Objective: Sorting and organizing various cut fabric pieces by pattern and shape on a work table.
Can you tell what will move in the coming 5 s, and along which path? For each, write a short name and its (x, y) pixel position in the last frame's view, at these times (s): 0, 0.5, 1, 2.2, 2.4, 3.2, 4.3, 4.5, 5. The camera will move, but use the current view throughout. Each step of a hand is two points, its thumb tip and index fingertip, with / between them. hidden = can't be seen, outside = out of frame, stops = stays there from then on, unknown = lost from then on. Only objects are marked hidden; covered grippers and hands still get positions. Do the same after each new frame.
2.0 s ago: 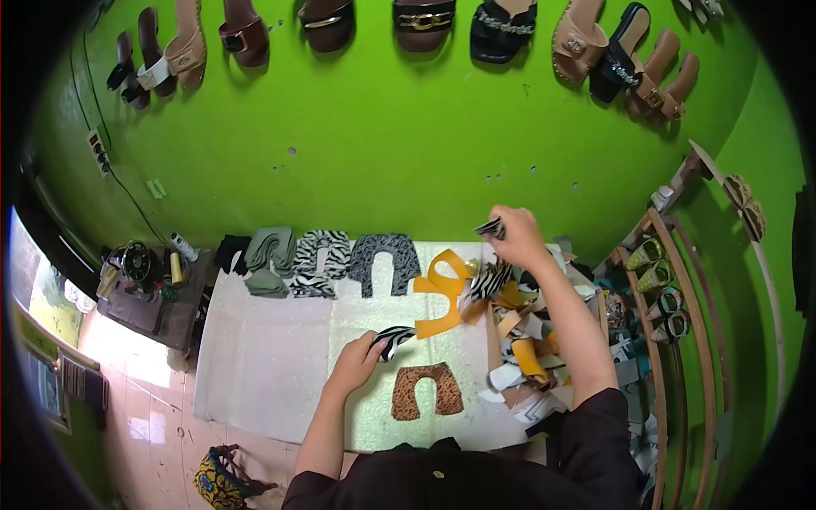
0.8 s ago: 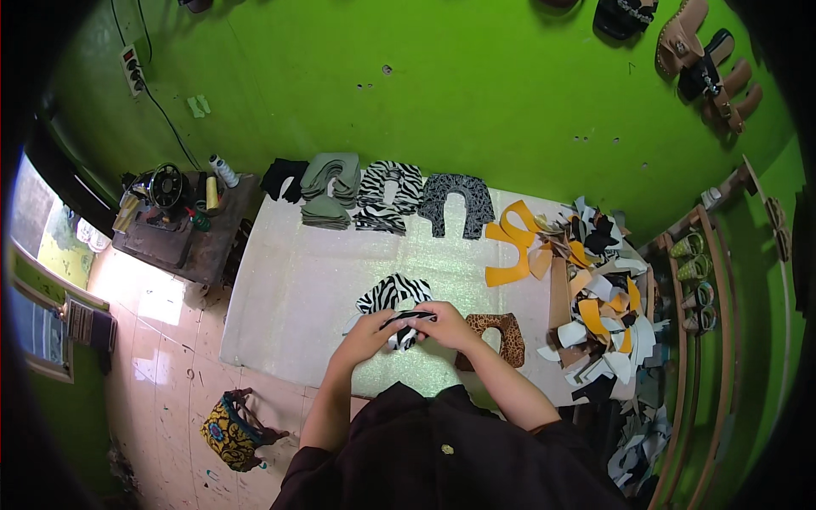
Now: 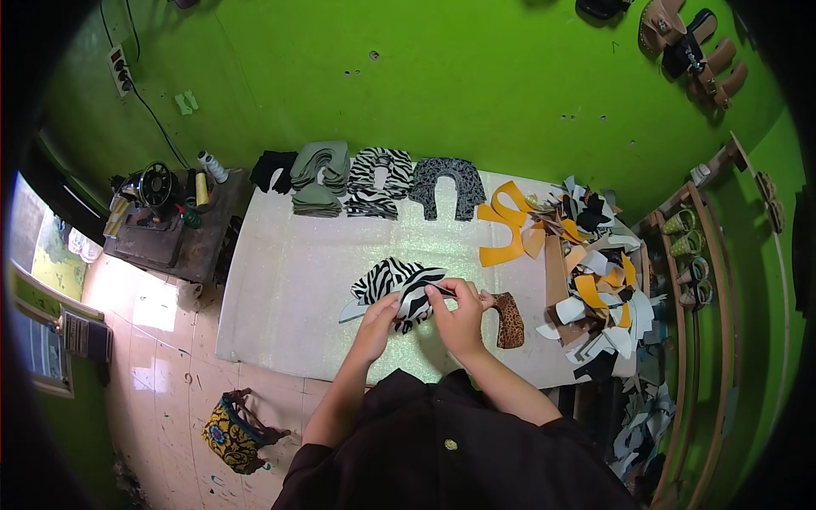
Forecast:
bunch of small zebra-print pieces: (417, 296) (412, 300) (401, 330) (397, 303) (392, 313) (415, 307) (407, 308) (409, 317) (414, 327)
small white-backed zebra piece: (352, 312) (352, 312) (352, 312) (352, 312) (352, 312) (362, 309) (400, 315) hidden hidden
left hand: (398, 303)/(414, 296) (404, 316)/(406, 317) (395, 337)/(386, 337) (393, 318)/(392, 315) (387, 306)/(392, 302) (358, 322)/(347, 314) (392, 315)/(400, 317) (409, 330)/(406, 325) (414, 339)/(415, 321)
right hand: (428, 290)/(437, 284) (427, 292)/(435, 286) (415, 330)/(413, 325) (402, 311)/(406, 309) (401, 321)/(404, 315) (417, 316)/(418, 303) (412, 319)/(417, 304) (419, 327)/(422, 314) (426, 339)/(422, 328)

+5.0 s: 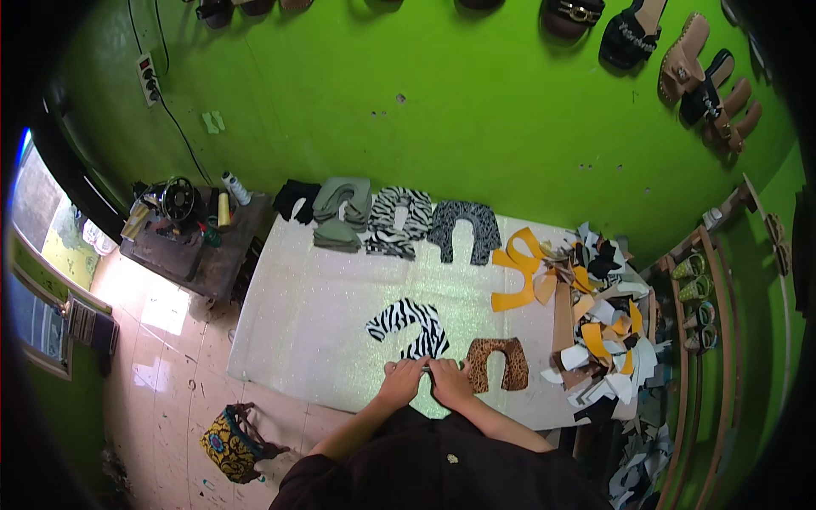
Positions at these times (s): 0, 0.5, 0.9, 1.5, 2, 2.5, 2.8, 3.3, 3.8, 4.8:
bunch of small zebra-print pieces: (425, 365) (397, 243) stops
U-shaped zebra-print pieces: (409, 311) (409, 311) (409, 311) (417, 320) (404, 337) (408, 342) (415, 340) (414, 336) (412, 290) (410, 199)
left hand: (423, 376)/(426, 359) (386, 248)/(382, 233) (381, 245)/(382, 237) (402, 339)/(387, 319) (389, 351)/(376, 331) (395, 352)/(382, 344) (402, 347)/(399, 343) (402, 343)/(401, 341) (388, 315)/(381, 301) (399, 217)/(383, 197)
right hand: (435, 377)/(432, 366) (402, 257)/(412, 247) (405, 250)/(411, 242) (424, 349)/(440, 330) (412, 363)/(426, 343) (415, 367)/(430, 347) (417, 351)/(426, 334) (421, 348)/(423, 342) (433, 323)/(442, 312) (409, 233)/(429, 215)

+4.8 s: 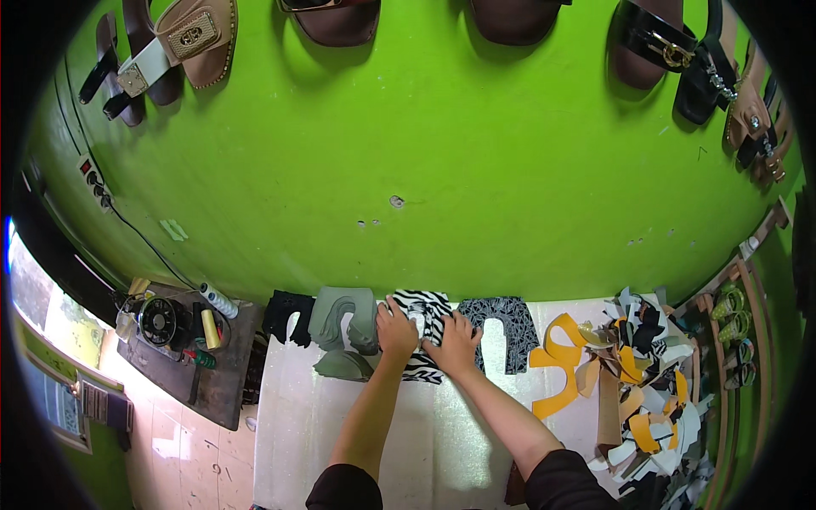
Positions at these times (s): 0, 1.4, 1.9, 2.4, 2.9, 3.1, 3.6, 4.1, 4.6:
U-shaped zebra-print piece: hidden hidden hidden hidden (691, 332) (680, 370) (647, 425) (580, 454) (444, 469)
small zebra-print piece: hidden hidden hidden hidden hidden hidden (673, 411) (642, 444) (667, 407)
left hand: (410, 321)/(388, 299) (403, 421)/(427, 418) (625, 407)/(623, 390) (624, 407)/(625, 393) (656, 390)/(652, 384) (664, 391)/(657, 383) (652, 437)/(638, 419) (591, 456)/(583, 437) (456, 476)/(424, 478)
right hand: (426, 343)/(446, 316) (617, 407)/(625, 390) (653, 357)/(651, 344) (653, 346)/(650, 347) (690, 345)/(687, 347) (696, 379)/(692, 376) (656, 450)/(655, 447) (642, 447)/(650, 445) (668, 426)/(670, 412)

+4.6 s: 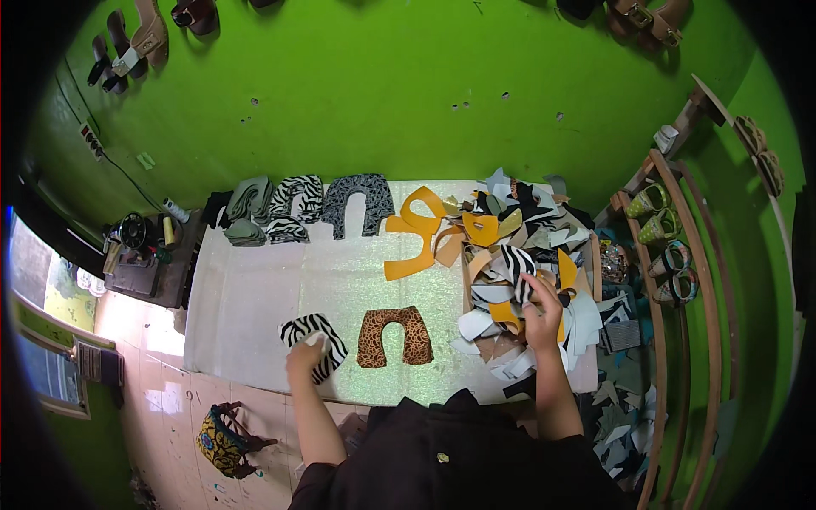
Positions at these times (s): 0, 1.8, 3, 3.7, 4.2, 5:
small zebra-print piece: (518, 270) (469, 315) (473, 313) (481, 311) (408, 309) (344, 299)
small zebra-print piece: hidden hidden (533, 241) (536, 250) (410, 306) hidden
left hand: (324, 335)/(307, 343) (449, 324)/(445, 322) (452, 320)/(449, 311) (463, 319)/(457, 310) (399, 314)/(389, 298) (333, 319)/(324, 296)
right hand: (528, 298)/(525, 278) (548, 223)/(558, 224) (540, 241)/(533, 223) (542, 252)/(543, 242) (427, 312)/(419, 298) (368, 303)/(361, 292)

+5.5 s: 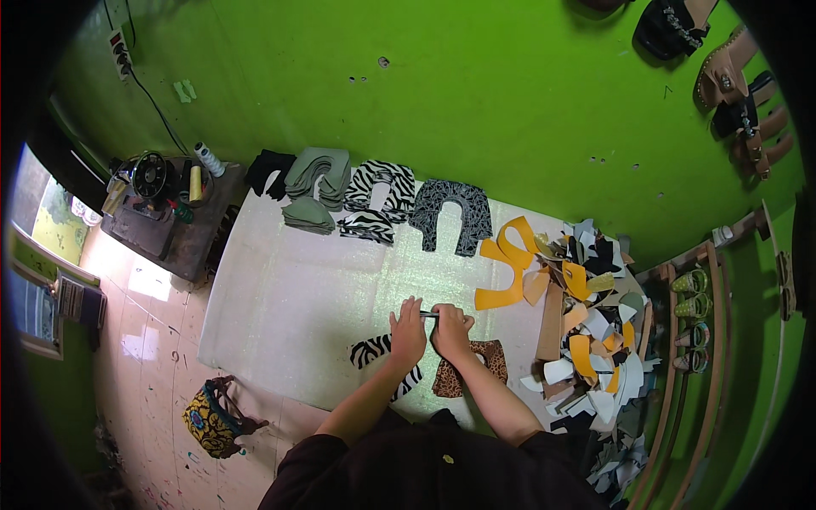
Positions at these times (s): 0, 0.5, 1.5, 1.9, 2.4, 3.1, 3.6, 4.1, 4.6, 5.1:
U-shaped zebra-print piece: (377, 347) (377, 347) (377, 347) (395, 353) (393, 261) (383, 175) (391, 174) stops
small zebra-print piece: (428, 315) (408, 278) (366, 226) stops
stack of U-shaped leopard-print pieces: (482, 351) (482, 351) (482, 351) (482, 351) (482, 351) (482, 351) (482, 351) (482, 350) (452, 332) (469, 344)
left hand: (421, 321)/(418, 301) (390, 282)/(387, 262) (384, 338)/(378, 310) (381, 356)/(373, 343) (360, 274)/(358, 260) (356, 191)/(352, 172) (392, 216)/(393, 211) (456, 379)/(428, 337) (423, 351)/(404, 319) (506, 336)/(497, 304)
right hand: (439, 324)/(435, 308) (417, 285)/(422, 276) (411, 308)/(416, 295) (412, 371)/(424, 349) (402, 309)/(405, 314) (399, 204)/(407, 201) (427, 268)/(435, 254) (467, 383)/(501, 372) (445, 374)/(468, 354) (594, 360)/(607, 341)

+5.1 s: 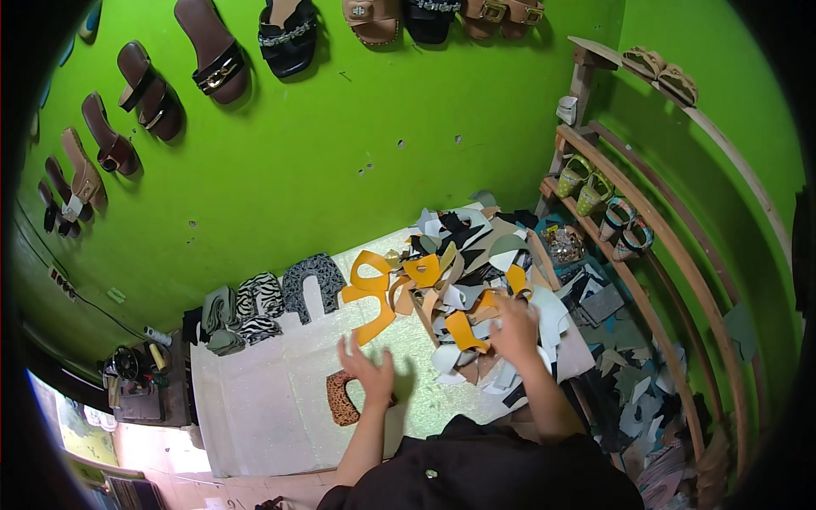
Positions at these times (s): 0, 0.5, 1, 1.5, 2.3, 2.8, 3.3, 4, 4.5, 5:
single leopard-print piece: hidden (512, 306) (522, 316) (409, 342) (415, 387) (419, 383) (401, 368) (361, 421) (365, 424) (358, 370)
small black fabric piece: hidden hidden hidden (442, 349) (441, 366) (440, 378) (339, 392) hidden hidden (338, 402)
white half-round fabric piece: hidden hidden hidden (413, 318) (464, 341) hidden hidden hidden hidden hidden
left hand: (385, 352)/(353, 333) (464, 338)/(465, 318) (472, 340)/(471, 326) (430, 347)/(439, 340) (413, 403)/(412, 384) (422, 392)/(417, 387) (333, 388)/(328, 380) (354, 429)/(354, 417) (358, 428)/(355, 429) (341, 378)/(340, 379)
right hand: (493, 325)/(493, 300) (523, 312)/(521, 305) (543, 323)/(548, 317) (452, 382)/(452, 375) (474, 350)/(472, 346) (452, 378)/(449, 340) (422, 379)/(420, 375) (376, 424)/(365, 422) (353, 447)/(346, 417) (374, 370)/(381, 370)

